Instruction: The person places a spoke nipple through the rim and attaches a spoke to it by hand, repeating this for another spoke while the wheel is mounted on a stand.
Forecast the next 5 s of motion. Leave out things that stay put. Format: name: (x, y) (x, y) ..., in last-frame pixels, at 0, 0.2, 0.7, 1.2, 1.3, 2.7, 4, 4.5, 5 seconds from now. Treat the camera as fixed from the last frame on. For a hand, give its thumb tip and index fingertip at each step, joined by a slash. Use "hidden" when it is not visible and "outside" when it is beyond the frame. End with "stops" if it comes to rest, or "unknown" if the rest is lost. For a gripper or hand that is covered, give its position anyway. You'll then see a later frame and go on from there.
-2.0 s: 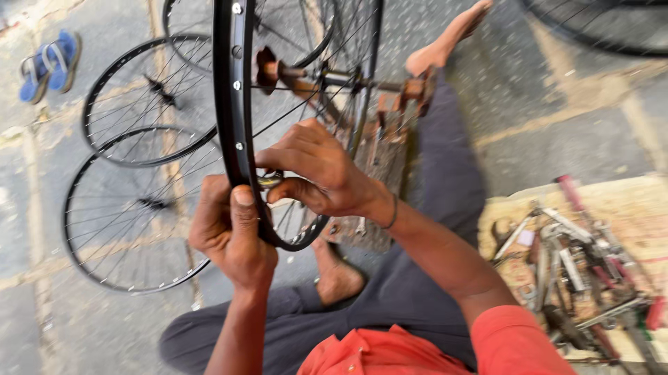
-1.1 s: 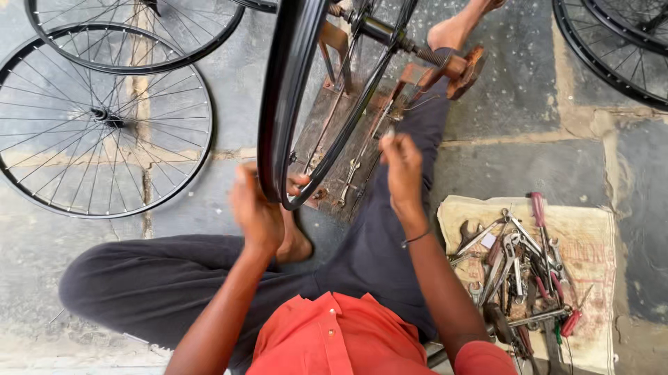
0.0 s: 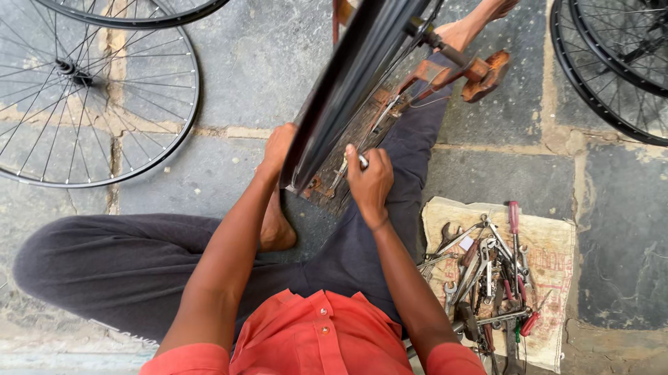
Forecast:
black spoked bicycle wheel: (360, 63) (362, 69) (358, 74) (355, 74) (351, 76) (346, 78) (349, 73) stops
round metal spoke wrench: (360, 161) (326, 189) (317, 196) (306, 224) (303, 221) (303, 222) (308, 204) (318, 190) (357, 184)
left hand: (298, 133)/(293, 137) (303, 134)/(297, 139) (313, 138)/(303, 145) (311, 145)/(301, 149) (306, 148)/(300, 145) (298, 143)/(309, 135) (303, 142)/(311, 139) (303, 140)/(309, 140) (296, 132)/(300, 133)
right hand: (343, 147)/(360, 162) (315, 184)/(333, 189) (304, 186)/(318, 193) (276, 204)/(309, 221) (275, 204)/(308, 223) (287, 215)/(309, 224) (298, 198)/(317, 204) (310, 184)/(322, 188) (343, 191)/(356, 178)

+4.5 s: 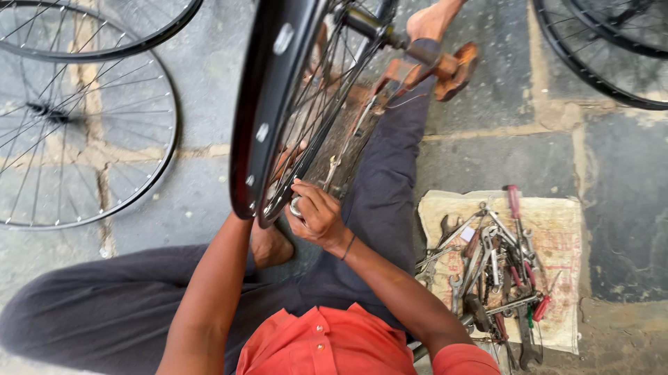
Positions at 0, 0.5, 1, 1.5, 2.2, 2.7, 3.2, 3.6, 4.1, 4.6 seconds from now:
black spoked bicycle wheel: (311, 78) (324, 76) (344, 91) (398, 100) (421, 82) (424, 80) (406, 69) (416, 75) (436, 75) (429, 85)
round metal spoke wrench: (296, 206) (335, 196) (309, 196) (319, 216) (315, 174) (365, 173) (352, 179) (331, 192) (321, 193) (334, 200)
left hand: (280, 152)/(288, 150) (273, 144)/(278, 143) (259, 220)/(277, 214) (292, 231)/(293, 208) (292, 221)/(282, 206) (294, 231)/(289, 211) (280, 209)/(275, 208) (296, 215)/(289, 203) (311, 227)/(308, 205) (306, 212)/(306, 200)
right hand: (288, 201)/(299, 204) (321, 205)/(333, 189) (310, 214)/(312, 183) (301, 210)/(324, 201) (336, 206)/(331, 175) (344, 182)/(371, 160) (348, 188)/(375, 144) (325, 230)/(306, 175) (308, 197)/(320, 180) (338, 206)/(353, 158)

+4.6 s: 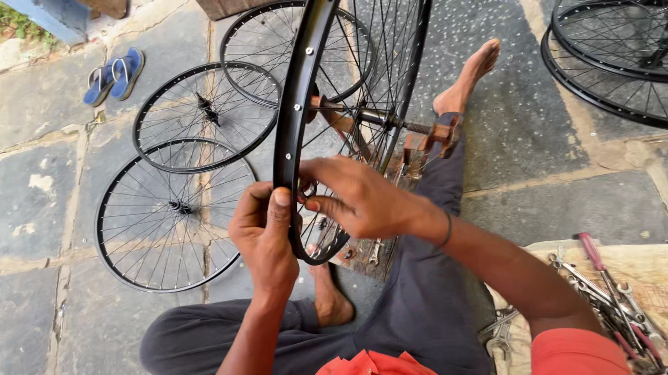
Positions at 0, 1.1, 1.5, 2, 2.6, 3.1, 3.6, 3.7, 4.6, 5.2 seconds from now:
black spoked bicycle wheel: (350, 120) (351, 115) (343, 115) (341, 122) (340, 128) (339, 129) (342, 129) (338, 127) (340, 131) (345, 132)
round metal spoke wrench: (307, 192) (308, 187) (318, 186) (296, 196) (299, 200) (294, 188) (312, 202) (307, 185) (302, 182) (306, 189)
left hand: (282, 192)/(292, 193) (284, 184)/(292, 191) (283, 205)/(285, 198) (270, 215)/(272, 217) (275, 218)/(269, 196) (275, 208)/(277, 215) (270, 214)/(259, 202) (278, 217)/(269, 200) (277, 205)/(271, 191) (281, 201)/(285, 190)
right hand: (314, 199)/(311, 164) (303, 197)/(309, 184) (313, 203)/(322, 186) (296, 210)/(302, 178) (289, 207)/(293, 182) (294, 201)/(287, 184) (306, 220)/(321, 194) (303, 206)/(314, 179) (305, 195)/(304, 180) (300, 205)/(297, 167)

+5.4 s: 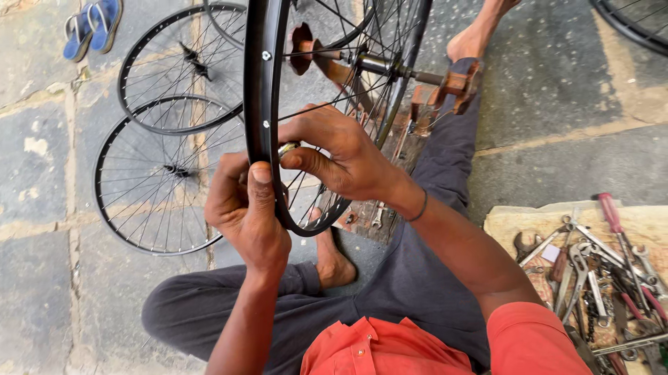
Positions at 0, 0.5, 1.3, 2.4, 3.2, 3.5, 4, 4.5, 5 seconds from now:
black spoked bicycle wheel: (334, 83) (322, 103) (331, 121) (238, 131) (339, 123) (320, 119) (320, 99) (315, 77) (308, 77)
round metal spoke wrench: (287, 150) (405, 150) (383, 177) hidden hidden (388, 181) (300, 202) (274, 186) (269, 181)
left hand: (262, 164)/(268, 163) (248, 204)/(269, 184) (328, 224)/(315, 208) (236, 176)/(194, 149) (337, 209)/(323, 196) (308, 229)/(299, 215) (288, 220)/(292, 219) (254, 198)/(258, 185) (246, 194)/(249, 175)
right hand: (285, 171)/(274, 144) (397, 161)/(394, 160) (358, 172)/(389, 189) (371, 172)/(397, 188) (366, 170)/(393, 184) (369, 174)/(394, 182) (299, 214)/(296, 188) (274, 205)/(256, 174) (261, 176)/(255, 164)

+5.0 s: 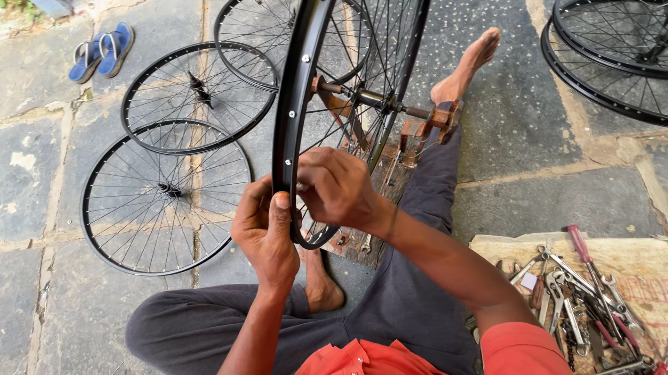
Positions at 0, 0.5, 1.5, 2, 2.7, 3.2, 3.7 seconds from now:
round metal spoke wrench: (303, 185) (317, 171) (302, 169) (311, 174) (312, 184) (318, 163) hidden
left hand: (283, 194)/(283, 181) (285, 193)/(283, 177) (279, 183)/(286, 190) (283, 180)/(297, 192) (284, 184)/(301, 187) (291, 179)/(297, 189) (296, 170)/(295, 171)
right hand: (293, 182)/(295, 168) (309, 189)/(323, 168) (302, 166)/(296, 165) (300, 190)/(312, 146) (294, 187)/(303, 149) (305, 188)/(314, 155) (309, 168)/(316, 136)

